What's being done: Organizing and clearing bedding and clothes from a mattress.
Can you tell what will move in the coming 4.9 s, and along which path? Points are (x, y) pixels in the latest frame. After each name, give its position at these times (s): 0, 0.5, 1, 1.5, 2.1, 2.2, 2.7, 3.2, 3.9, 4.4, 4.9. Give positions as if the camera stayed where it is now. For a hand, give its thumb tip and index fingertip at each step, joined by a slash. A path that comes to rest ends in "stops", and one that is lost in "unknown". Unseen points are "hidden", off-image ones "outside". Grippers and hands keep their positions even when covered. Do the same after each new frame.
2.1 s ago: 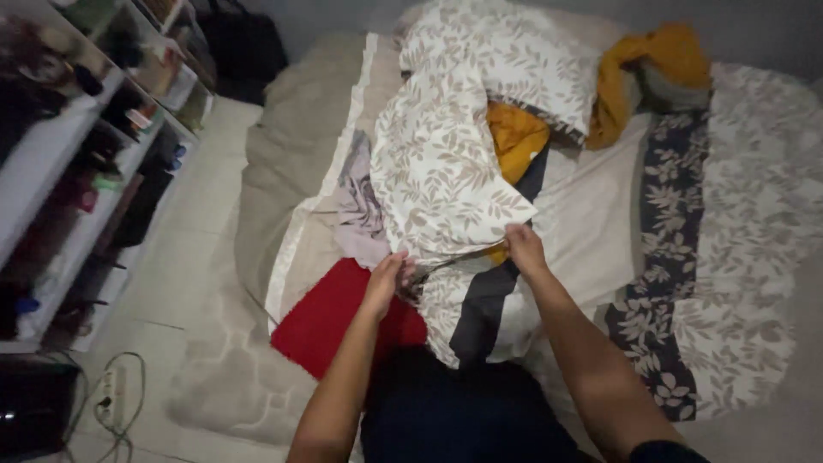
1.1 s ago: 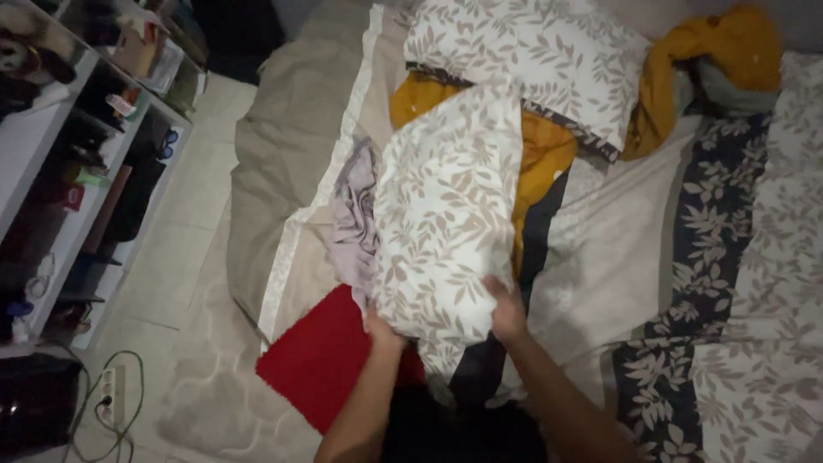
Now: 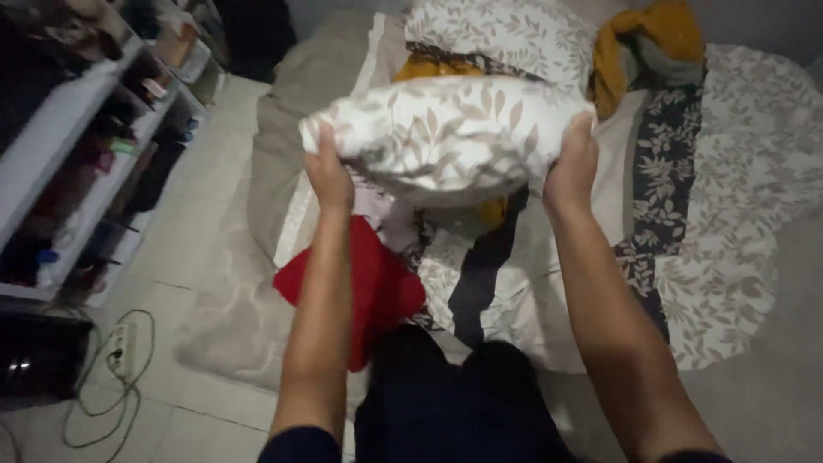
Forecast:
white leaf-print pillow: (450, 135) (451, 301) (389, 409) outside outside outside outside outside outside outside hidden
left hand: (334, 137)/(350, 132) (341, 321)/(358, 313) outside outside outside outside outside outside outside (290, 416)/(299, 411) (335, 290)/(342, 290)
right hand: (587, 122)/(550, 117) (561, 287)/(539, 296) (502, 348)/(477, 350) outside outside outside outside outside outside (498, 378)/(488, 375) (536, 311)/(527, 305)

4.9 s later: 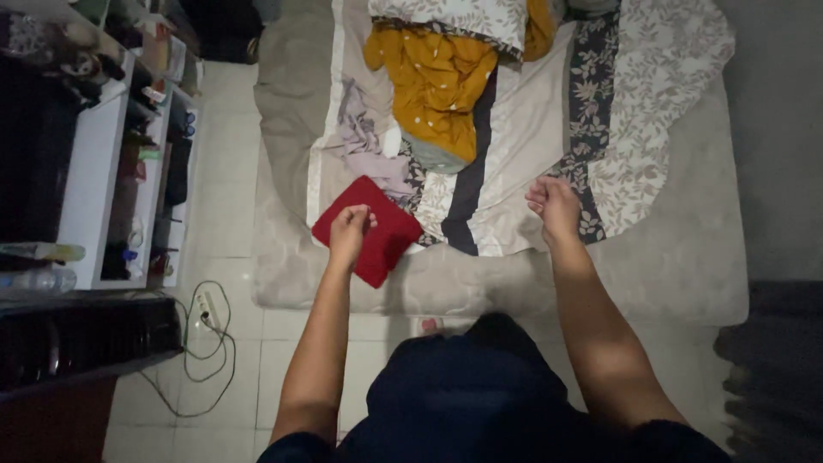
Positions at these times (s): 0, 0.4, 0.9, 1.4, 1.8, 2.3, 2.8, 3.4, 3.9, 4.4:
white leaf-print pillow: (450, 15) (450, 15) (450, 15) (450, 15) outside outside outside outside outside outside
mustard polka-dot blanket: (435, 84) (435, 84) (435, 84) (435, 84) (435, 84) (435, 84) outside outside outside outside
left hand: (362, 208)/(368, 209) (400, 118)/(405, 124) (420, 32)/(427, 40) (426, 19)/(432, 27) (423, 42)/(430, 52) (432, 48)/(434, 63) (477, 28)/(468, 34) (469, 21)/(456, 12) (458, 3)/(461, 16) (450, 6)/(431, 17)
right hand: (549, 180)/(539, 179) (555, 94)/(546, 93) (534, 30)/(532, 49) (539, 2)/(532, 8) outside (487, 12)/(489, 17) (471, 32)/(471, 34) (470, 26)/(465, 31) (457, 39)/(463, 45) outside

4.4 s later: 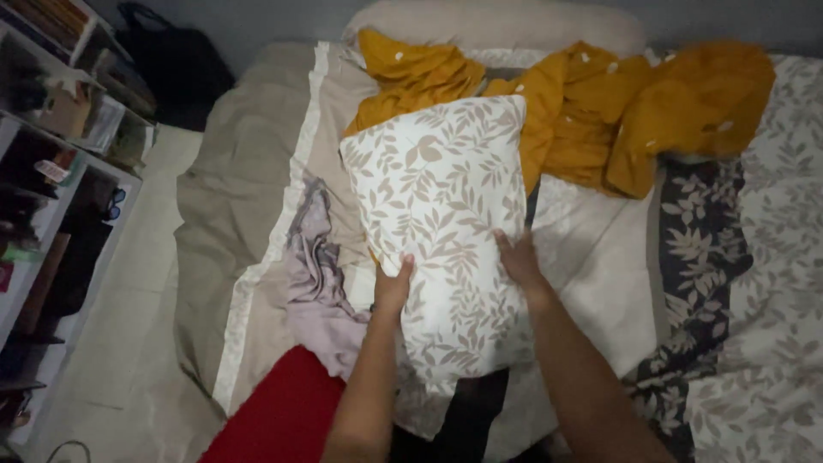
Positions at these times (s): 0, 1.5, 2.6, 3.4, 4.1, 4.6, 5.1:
white leaf-print pillow: (447, 231) (450, 299) outside outside outside stops
left hand: (412, 257)/(388, 251) outside/(351, 430) outside outside outside outside outside
right hand: (498, 233)/(522, 224) (578, 402)/(534, 367) outside outside outside outside outside

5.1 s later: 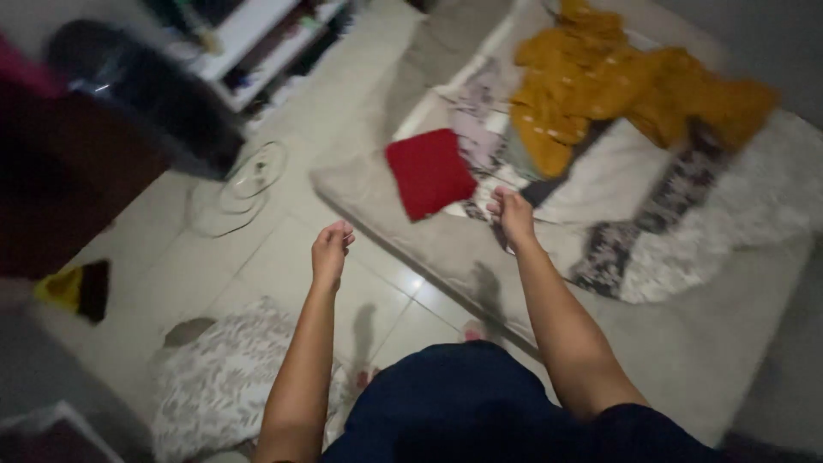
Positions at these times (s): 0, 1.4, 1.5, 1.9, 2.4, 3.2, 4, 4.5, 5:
mustard polka-dot blanket: (598, 87) (598, 87) (598, 87) (598, 87) (598, 87) outside outside outside outside
left hand: (340, 225)/(346, 224) (531, 33)/(535, 41) (541, 23)/(544, 31) (564, 14)/(565, 30) (558, 40)/(559, 52) (578, 45)/(571, 61) (630, 43)/(642, 34) outside outside
right hand: (505, 189)/(494, 188) (678, 69)/(667, 71) (686, 58)/(674, 61) (666, 51)/(652, 59) (623, 67)/(624, 68) (596, 64)/(598, 65) (606, 82)/(631, 64) (674, 21)/(676, 14) outside

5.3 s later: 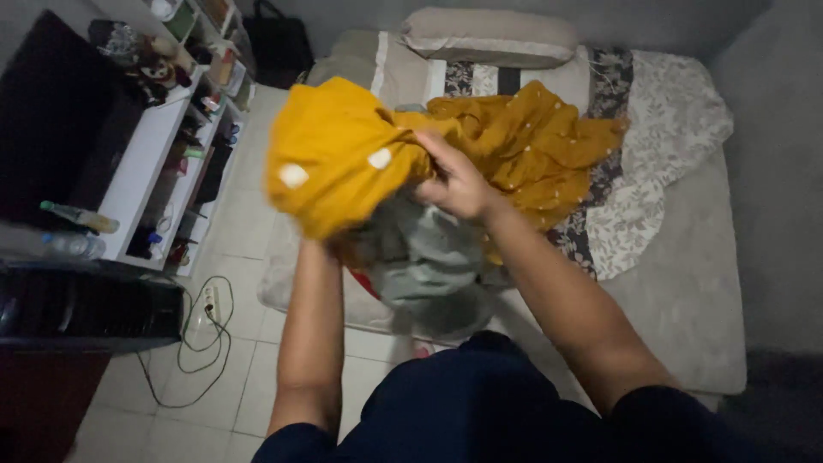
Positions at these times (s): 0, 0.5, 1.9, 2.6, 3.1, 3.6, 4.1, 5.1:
mustard polka-dot blanket: (405, 161) (265, 322) outside outside outside stops
left hand: (355, 194)/(327, 147) (160, 366)/(130, 341) outside outside outside outside outside (307, 306)/(317, 305)
right hand: (405, 190)/(409, 134) (378, 203)/(376, 204) outside outside outside outside (488, 391)/(479, 386) (401, 253)/(398, 260)

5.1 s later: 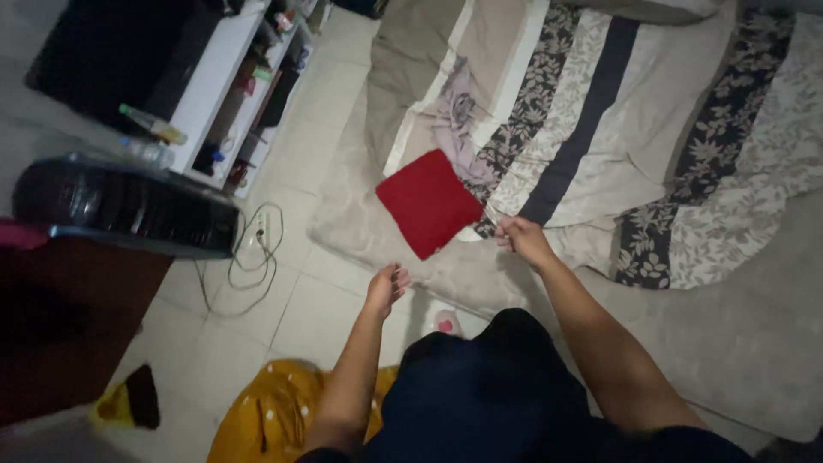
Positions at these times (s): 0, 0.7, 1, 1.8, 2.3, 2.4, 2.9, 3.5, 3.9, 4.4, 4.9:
lilac cloth: (458, 122) (458, 122) (458, 122) (474, 62) (460, 78) (457, 98) (433, 121) (429, 154) (405, 201) (345, 273) (356, 360)
red square cushion: (428, 202) (428, 202) (428, 202) (428, 202) (428, 202) (428, 202) (425, 210) (459, 178) (487, 195) (456, 192) (398, 235)
left hand: (392, 265)/(401, 264) (412, 164)/(420, 165) (424, 140)/(430, 143) (440, 110)/(438, 131) (441, 80)/(453, 90) (440, 88)/(452, 95) (396, 119)/(412, 119) (420, 170)/(419, 175) (363, 200)/(378, 188) (333, 269)/(344, 256) (332, 371)/(325, 372)
right hand: (506, 223)/(499, 230) (510, 142)/(503, 146) (498, 117)/(494, 124) (490, 103)/(496, 110) (442, 128)/(444, 135) (449, 150)/(448, 152) (464, 159)/(473, 150) (464, 157)/(469, 162) (492, 179)/(496, 185) (464, 192)/(461, 192) (399, 234)/(398, 231)

